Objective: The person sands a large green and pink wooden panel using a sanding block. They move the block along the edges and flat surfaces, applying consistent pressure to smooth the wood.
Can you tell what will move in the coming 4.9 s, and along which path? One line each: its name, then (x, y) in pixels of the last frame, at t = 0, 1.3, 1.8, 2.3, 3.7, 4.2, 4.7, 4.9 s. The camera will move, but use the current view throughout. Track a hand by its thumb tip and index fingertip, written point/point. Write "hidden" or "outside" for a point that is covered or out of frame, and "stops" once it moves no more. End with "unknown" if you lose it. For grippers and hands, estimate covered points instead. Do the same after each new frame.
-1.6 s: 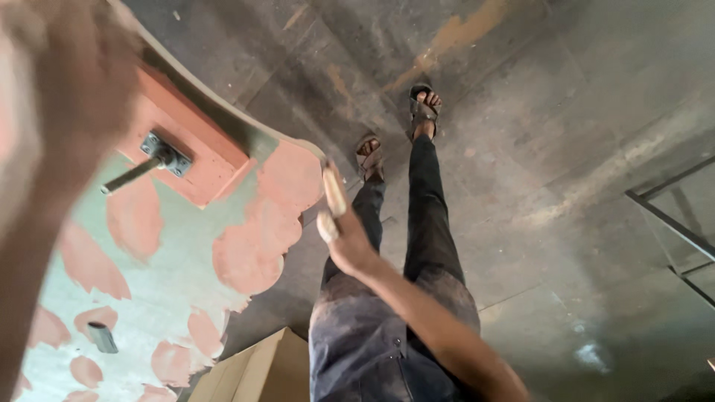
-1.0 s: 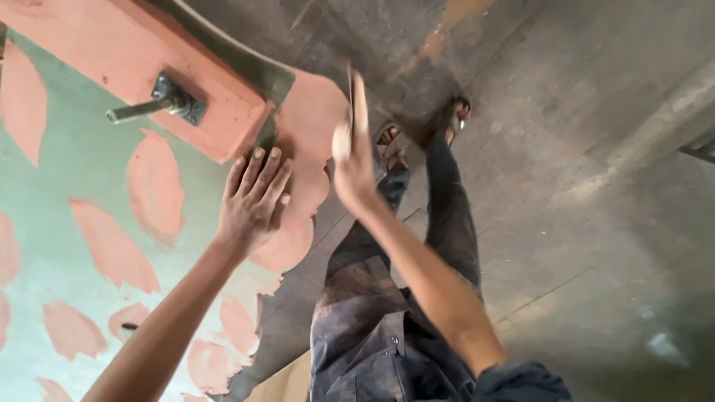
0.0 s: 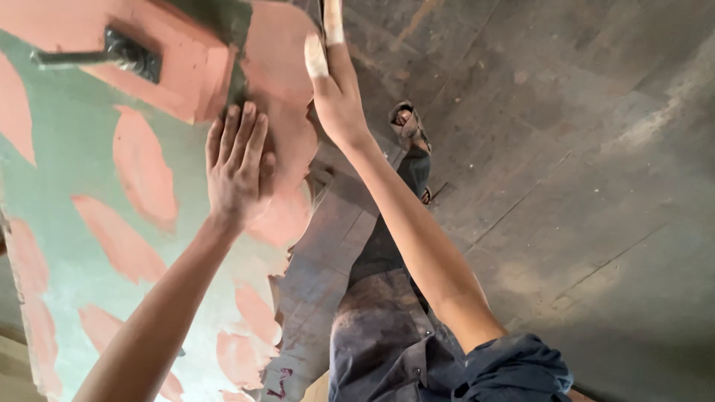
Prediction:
folded grey sandpaper: (323, 20) (332, 49) (320, 98) (333, 78) (328, 218) (325, 147) (418, 230) (482, 216)
left hand: (266, 153)/(260, 116) (271, 137)/(266, 98) (277, 134)/(270, 93) (285, 129)/(278, 89) (287, 124)/(279, 85) unknown
right hand: (310, 56)/(320, 46) (331, 110)/(341, 94) (330, 119)/(336, 75) (337, 36)/(321, 42) (333, 234)/(331, 202) (339, 184)/(334, 183) (429, 242)/(425, 222) (493, 227)/(490, 206)

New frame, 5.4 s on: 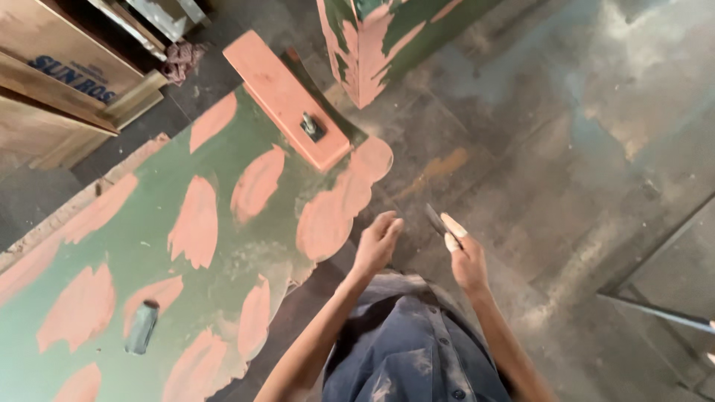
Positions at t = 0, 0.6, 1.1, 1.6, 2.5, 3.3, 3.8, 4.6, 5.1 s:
folded grey sandpaper: (437, 221) (387, 166) (367, 138) (343, 136) (343, 125) (342, 126) (348, 127) (304, 82) (281, 57)
left hand: (397, 224)/(392, 215) (387, 161)/(385, 164) (325, 175)/(326, 175) (325, 152)/(315, 155) (331, 149)/(311, 151) (331, 149)/(307, 150) (320, 148)/(309, 145) (307, 138)/(285, 129) (311, 145)/(290, 135)
right hand: (448, 235)/(445, 218) (411, 166)/(401, 144) (378, 138)/(367, 123) (347, 139)/(329, 121) (342, 132)/(321, 109) (335, 129)/(324, 110) (345, 130)/(335, 115) (303, 92)/(298, 75) (284, 75)/(279, 54)

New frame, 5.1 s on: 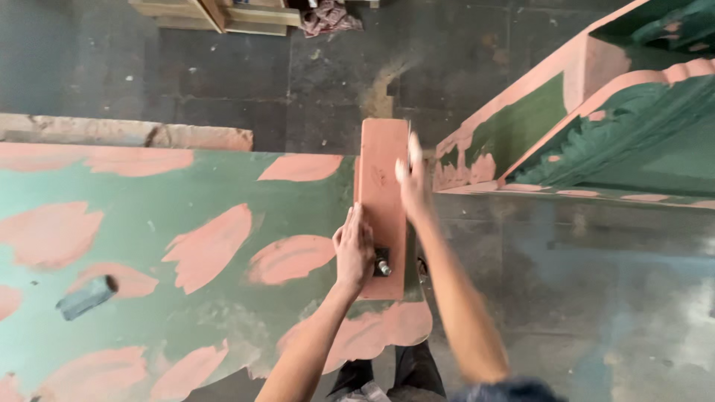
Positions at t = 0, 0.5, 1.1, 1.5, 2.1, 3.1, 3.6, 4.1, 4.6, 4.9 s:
folded grey sandpaper: (410, 143) (411, 125) (422, 190) (407, 204) (395, 288) (394, 237) (413, 325) (395, 200) (392, 155) (399, 186)
left hand: (368, 231)/(359, 207) (369, 233)/(358, 210) (368, 234)/(358, 210) (364, 236)/(353, 212) (344, 230)/(335, 210) (347, 227)/(339, 204) (349, 227)/(341, 203) (346, 234)/(336, 211) (347, 245)/(337, 222) (349, 250)/(337, 226)
right hand: (399, 162)/(411, 137) (399, 156)/(414, 125) (419, 198)/(428, 180) (405, 221)/(409, 201) (397, 302)/(398, 279) (397, 248)/(397, 227) (418, 332)/(422, 309) (399, 215)/(401, 194) (391, 177)/(394, 161) (391, 191)/(400, 170)

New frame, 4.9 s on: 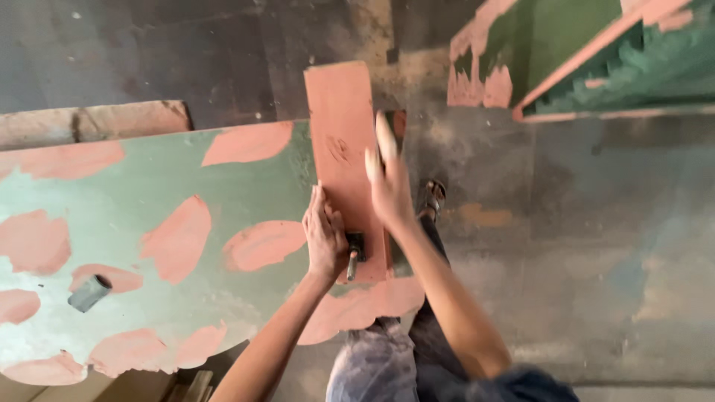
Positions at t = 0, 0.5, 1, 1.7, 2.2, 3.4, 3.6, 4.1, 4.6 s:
folded grey sandpaper: (381, 136) (370, 73) (374, 108) (372, 128) (375, 180) (375, 183) (367, 87) (441, 294) (446, 257)
left hand: (335, 214)/(318, 189) (336, 215)/(321, 191) (335, 214)/(319, 190) (334, 212)/(318, 188) (330, 210)/(314, 186) (327, 201)/(312, 178) (327, 196)/(312, 173) (339, 206)/(323, 182) (378, 268)/(388, 236)
right hand: (371, 145)/(382, 113) (358, 107)/(375, 66) (352, 117)/(375, 73) (357, 137)/(375, 93) (361, 187)/(379, 148) (367, 207)/(377, 173) (347, 98)/(367, 52) (445, 302)/(445, 274) (449, 267)/(448, 242)

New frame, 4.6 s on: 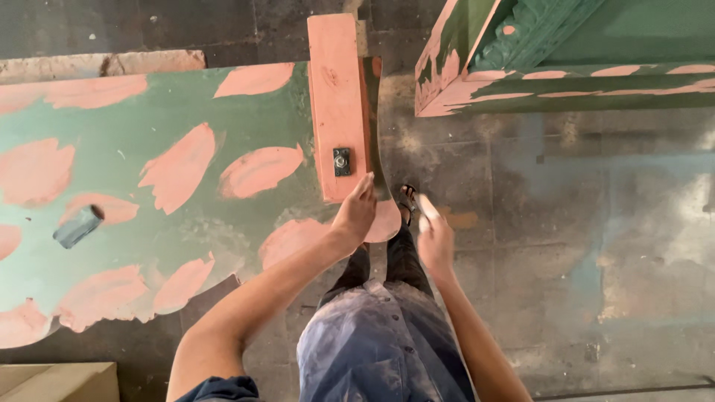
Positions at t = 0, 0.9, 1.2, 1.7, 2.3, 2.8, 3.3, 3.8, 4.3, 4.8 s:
folded grey sandpaper: (419, 208) (460, 214) (477, 184) (486, 162) hidden hidden hidden hidden hidden hidden
left hand: (359, 224)/(367, 196) (406, 204)/(390, 178) (396, 153)/(385, 129) (402, 103)/(387, 89) (411, 117)/(392, 102) (415, 105)/(399, 92) (409, 116)/(391, 94) (410, 110)/(392, 93) (405, 117)/(392, 94) (403, 109)/(383, 86)
right hand: (422, 217)/(420, 194) (463, 212)/(458, 198) (483, 185)/(474, 172) (496, 170)/(486, 154) (333, 43)/(326, 9) (313, 56)/(307, 31) unknown

